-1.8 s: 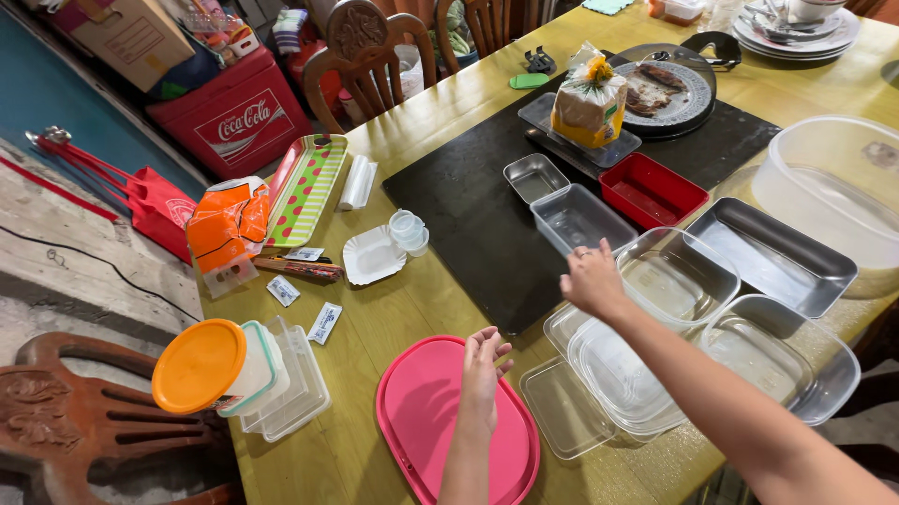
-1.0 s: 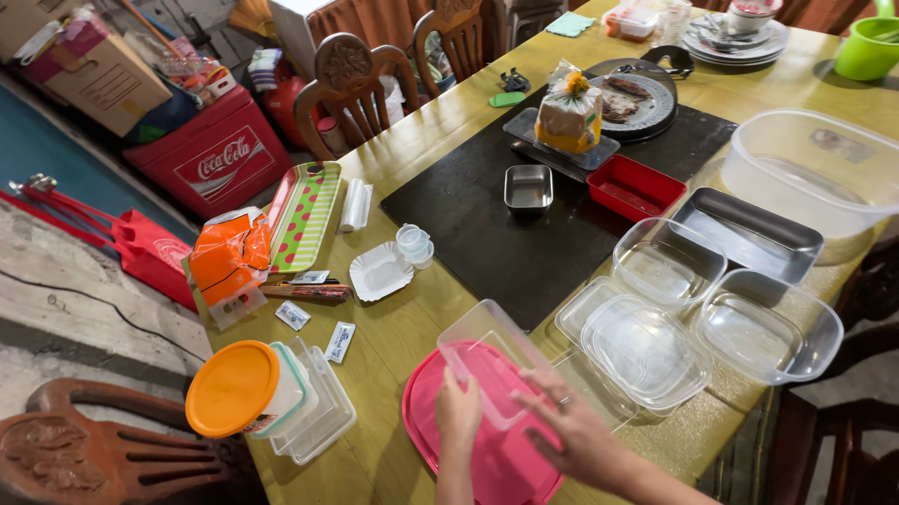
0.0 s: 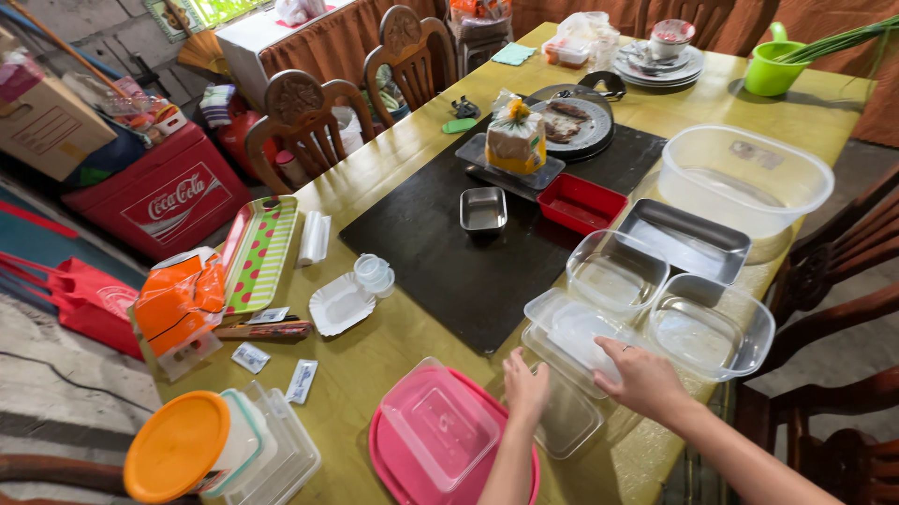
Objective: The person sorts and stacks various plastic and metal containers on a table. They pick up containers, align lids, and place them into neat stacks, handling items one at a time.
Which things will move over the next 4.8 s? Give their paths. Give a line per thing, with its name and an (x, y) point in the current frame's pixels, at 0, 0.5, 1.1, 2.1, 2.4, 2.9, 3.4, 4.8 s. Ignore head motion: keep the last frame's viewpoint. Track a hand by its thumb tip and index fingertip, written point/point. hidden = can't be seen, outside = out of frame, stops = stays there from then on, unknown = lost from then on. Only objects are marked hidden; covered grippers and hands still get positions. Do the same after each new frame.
clear rectangular plastic container: (438, 425) (438, 425) (438, 425) (438, 425) (438, 425) (459, 438) (471, 452) (461, 444)
clear rectangular plastic lid: (573, 351) (573, 351) (587, 342) (492, 372) (453, 407) (463, 428) (476, 440) (467, 435)
clear rounded plastic lids: (593, 334) (597, 318) (598, 318) (616, 351) stops
left hand: (543, 364)/(520, 350) (536, 341)/(523, 327) (553, 329)/(556, 333) (484, 431)/(481, 410) (410, 431)/(390, 410) (410, 410)/(412, 411) (452, 385)/(442, 366) (426, 392)/(427, 400)
right hand: (596, 375)/(597, 335) (619, 349)/(622, 328) (621, 346)/(625, 325) (542, 336)/(524, 336) (490, 372)/(482, 364) (489, 397)/(488, 390) (486, 409)/(482, 382) (457, 391)/(473, 391)

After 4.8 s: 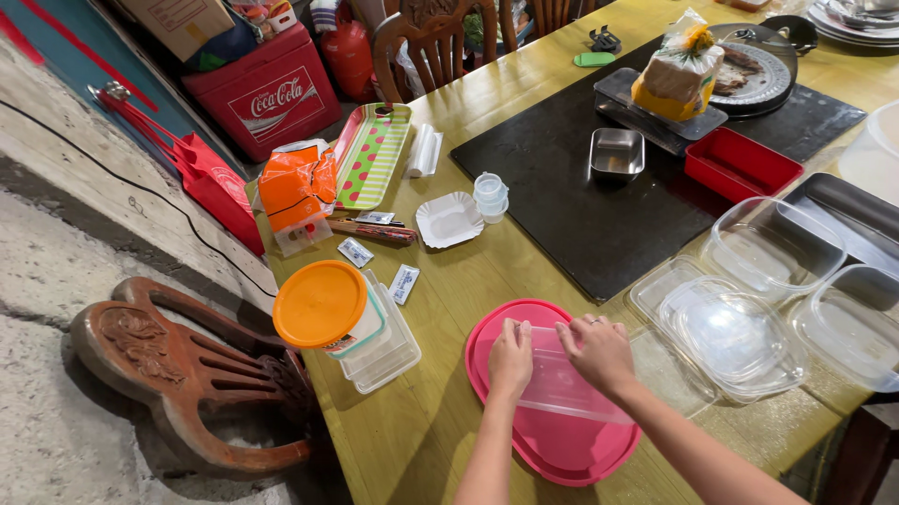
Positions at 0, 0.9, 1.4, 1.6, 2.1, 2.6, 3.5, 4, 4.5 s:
left hand: (524, 322)/(521, 331) (597, 351)/(584, 309) (595, 352)/(579, 308) (615, 393)/(579, 320) (596, 410)/(583, 321) (613, 416)/(587, 319) (617, 415)/(589, 320) (508, 330)/(501, 333) (507, 330)/(512, 345)
right hand: (560, 328)/(571, 333) (611, 316)/(619, 342) (616, 328)/(617, 353) (612, 327)/(614, 344) (618, 362)/(612, 351) (625, 380)/(616, 363) (606, 309)/(607, 325) stops

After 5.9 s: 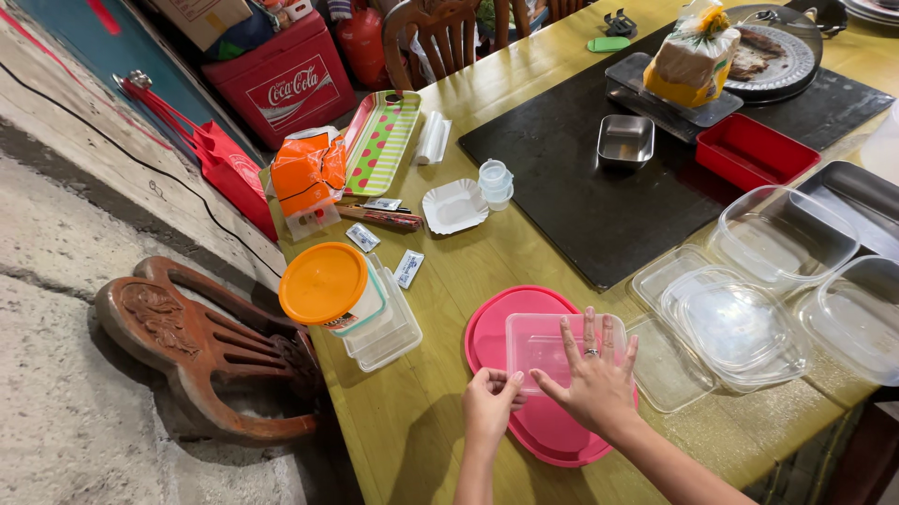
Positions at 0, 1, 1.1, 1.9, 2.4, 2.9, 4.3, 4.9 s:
clear rectangular plastic container: (565, 358) (569, 359) (569, 358) (535, 363) (455, 408) (455, 424) stops
clear rectangular plastic lid: (565, 353) (569, 355) (569, 353) (535, 358) (455, 403) (452, 408) hidden hidden
round tub with orange lid: (323, 283) (323, 283) (323, 283) (323, 283) (323, 283) (323, 283) (405, 364) (420, 370)
container with teal-rimmed lid: (362, 300) (362, 300) (362, 300) (362, 300) (362, 300) (362, 300) (442, 397) (448, 404)
stack of clear lidded containers: (382, 325) (382, 325) (382, 325) (382, 325) (382, 325) (382, 325) (428, 428) (437, 420)
left hand: (517, 373)/(511, 380) (516, 310)/(522, 320) (515, 308)/(523, 317) (502, 378)/(499, 375) (422, 423)/(425, 423) (347, 347)/(354, 336) (346, 426)/(399, 392) (353, 431)/(396, 395)
right hand: (536, 377)/(566, 316) (536, 375)/(567, 318) (536, 374)/(568, 316) (578, 361)/(574, 357) (498, 407)/(499, 408) (443, 302)/(444, 303) (475, 366)/(460, 370) (489, 378)/(476, 366)

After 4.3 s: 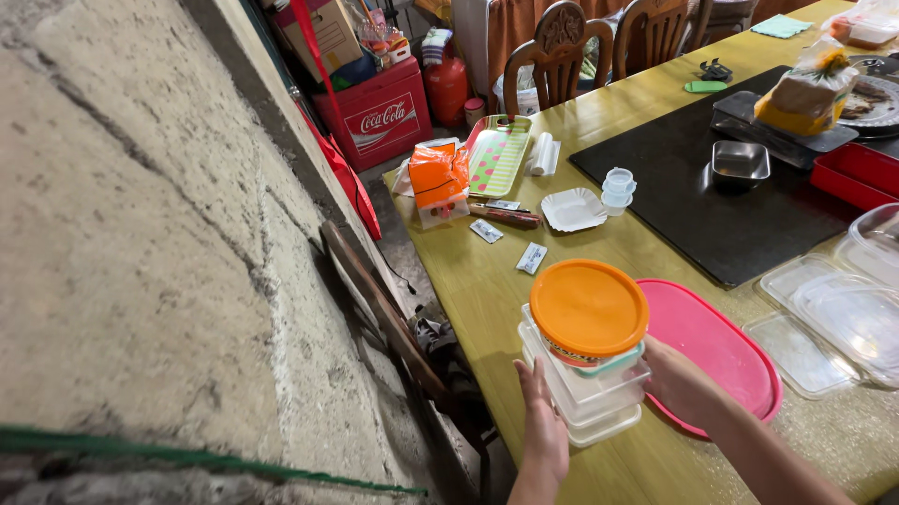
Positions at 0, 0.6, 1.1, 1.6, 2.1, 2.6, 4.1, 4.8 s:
clear rectangular plastic container: (593, 411) (586, 404) (551, 355) (526, 325) (522, 324) (484, 324) stops
small stainless steel container: (740, 163) (740, 163) (740, 163) (740, 163) (740, 163) (740, 163) (740, 163) (764, 185)
round tub with orange lid: (589, 309) (590, 323) (540, 270) (510, 238) (506, 239) (459, 252) stops
container with teal-rimmed lid: (601, 355) (597, 368) (556, 311) (525, 277) (522, 277) (483, 278) stops
stack of clear lidded containers: (587, 382) (581, 385) (545, 333) (520, 303) (518, 303) (484, 306) stops
left hand: (512, 369)/(539, 358) (516, 376)/(533, 362) (480, 326)/(504, 316) (468, 295)/(484, 289) (477, 296)/(481, 290) (586, 342)/(576, 336) (738, 268)/(728, 268) (704, 299)/(702, 302)
right hand: (630, 332)/(604, 340) (628, 353)/(608, 346) (579, 294)/(560, 297) (547, 263)/(530, 266) (556, 264)/(539, 267) (622, 319)/(611, 312) (752, 214)/(752, 185) (756, 228)/(757, 220)

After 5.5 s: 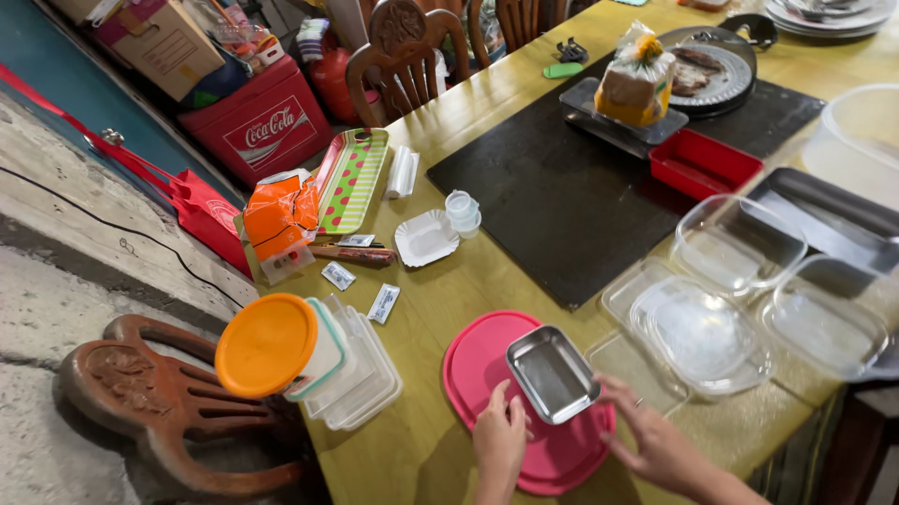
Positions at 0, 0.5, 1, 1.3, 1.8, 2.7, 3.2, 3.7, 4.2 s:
small stainless steel container: (552, 373) (532, 398) (522, 408) (514, 415) (518, 410) (514, 412) (512, 409) (532, 423) (517, 423)
small translucent lid: (635, 373) (620, 379) (618, 373) (614, 357) (526, 392) (519, 402) (518, 400) (539, 412) (525, 410)
left hand: (517, 396)/(508, 382) (518, 420)/(491, 391) (502, 422)/(472, 399) (499, 410)/(479, 390) (499, 416)/(484, 394) (487, 388)/(482, 366) (486, 386)/(479, 376) (493, 392)/(499, 372) (464, 361)/(483, 365)
right hand: (605, 437)/(599, 403) (617, 429)/(625, 396) (631, 424)/(624, 405) (622, 399)/(624, 401) (560, 399)/(564, 402) (497, 405)/(513, 358) (506, 397)/(524, 353) (556, 359)/(542, 378) (542, 374)/(531, 386)

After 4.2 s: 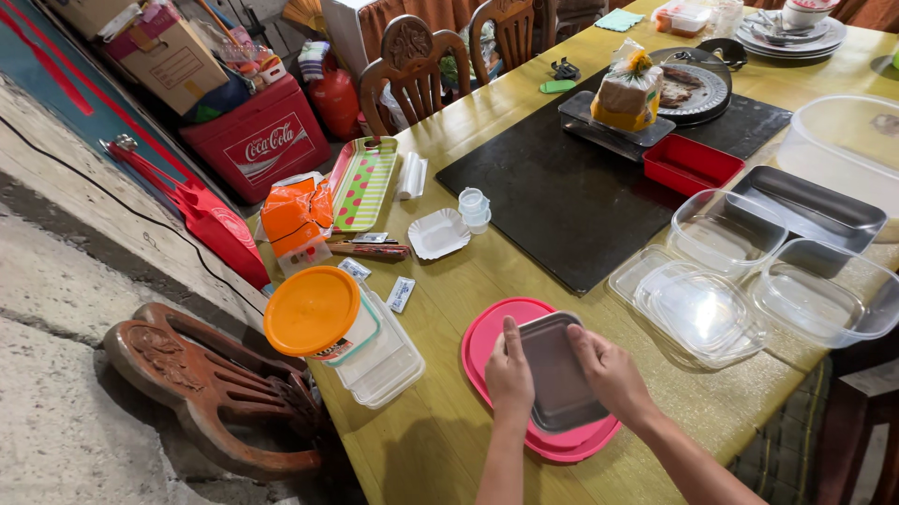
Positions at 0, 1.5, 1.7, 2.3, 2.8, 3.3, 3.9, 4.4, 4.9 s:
small stainless steel container: (560, 373) (472, 400) (377, 432) (301, 376) (304, 363) (340, 331) (376, 337) (376, 339) (364, 339)
small translucent lid: (560, 370) (475, 392) (384, 423) (306, 367) (312, 357) (349, 323) hidden hidden hidden
round tub with orange lid: (312, 310) (312, 310) (312, 310) (312, 310) (312, 291) (335, 246) (314, 281) (313, 282) (305, 279)
container with teal-rimmed lid: (354, 325) (354, 325) (354, 325) (370, 326) (368, 318) (389, 279) (366, 314) (361, 317) (348, 314)
left hand: (507, 320)/(518, 332) (421, 400)/(440, 387) (338, 430)/(364, 415) (266, 389)/(296, 362) (274, 374)/(315, 343) (312, 324)/(338, 335) (330, 317)/(342, 321) (335, 322)/(343, 321) (344, 345)/(329, 340)
right hand: (580, 331)/(565, 349) (491, 323)/(484, 329) (432, 304)/(432, 305) (392, 291)/(399, 307) (398, 286)/(404, 298) (420, 245)/(425, 257) (397, 277)/(403, 288) (390, 282)/(398, 293) (410, 292)/(408, 299)

